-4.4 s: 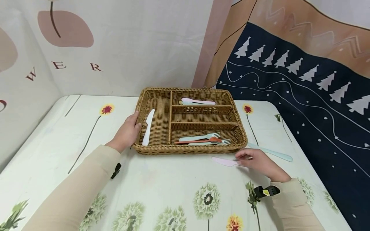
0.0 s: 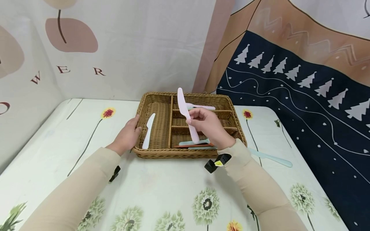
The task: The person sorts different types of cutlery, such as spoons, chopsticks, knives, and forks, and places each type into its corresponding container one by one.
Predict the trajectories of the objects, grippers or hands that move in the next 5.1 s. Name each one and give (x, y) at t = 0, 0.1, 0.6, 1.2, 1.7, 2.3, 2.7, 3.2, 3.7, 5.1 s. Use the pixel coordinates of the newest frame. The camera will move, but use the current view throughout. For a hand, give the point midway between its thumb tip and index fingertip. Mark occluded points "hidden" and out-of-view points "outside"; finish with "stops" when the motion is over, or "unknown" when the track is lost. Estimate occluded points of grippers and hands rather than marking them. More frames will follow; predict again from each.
pink plastic knife: (188, 116) (185, 114) (172, 107) (159, 112) (151, 117) (148, 121) (147, 125) (147, 127) (146, 131) (147, 131)
right hand: (182, 118) (179, 116) (166, 108) (152, 111) (145, 115) (142, 119) (141, 123) (141, 125) (141, 127) (143, 119)

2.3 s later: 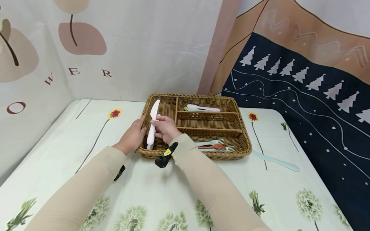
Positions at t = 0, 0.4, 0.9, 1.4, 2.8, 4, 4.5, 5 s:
pink plastic knife: (153, 122) (152, 125) (152, 127) (151, 132) stops
right hand: (147, 120) (146, 123) (146, 126) (146, 128) (148, 120) (188, 128) (208, 127) (224, 128)

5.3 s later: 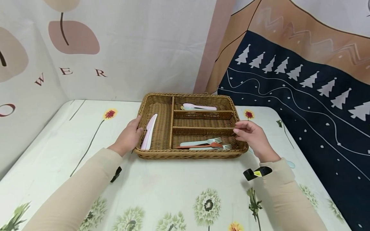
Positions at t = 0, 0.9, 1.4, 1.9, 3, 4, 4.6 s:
light blue plastic knife: (290, 164) (290, 164) (290, 164) (290, 164) (271, 157) (275, 151) (275, 142)
right hand: (230, 127) (253, 135) (254, 142) (259, 150) (260, 158) (264, 148) (265, 136)

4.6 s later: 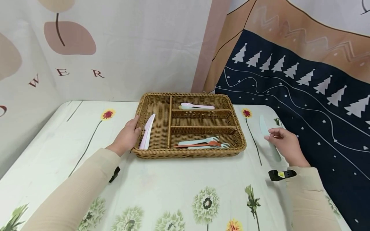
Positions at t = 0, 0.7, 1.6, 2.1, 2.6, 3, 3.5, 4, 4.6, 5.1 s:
light blue plastic knife: (268, 137) (256, 127) (227, 119) (210, 116) (194, 116) (183, 117) (170, 117) (158, 119) (150, 121) (148, 124)
right hand: (263, 135) (251, 123) (222, 115) (205, 111) (188, 111) (178, 111) (163, 112) (152, 113) (144, 115) (141, 117)

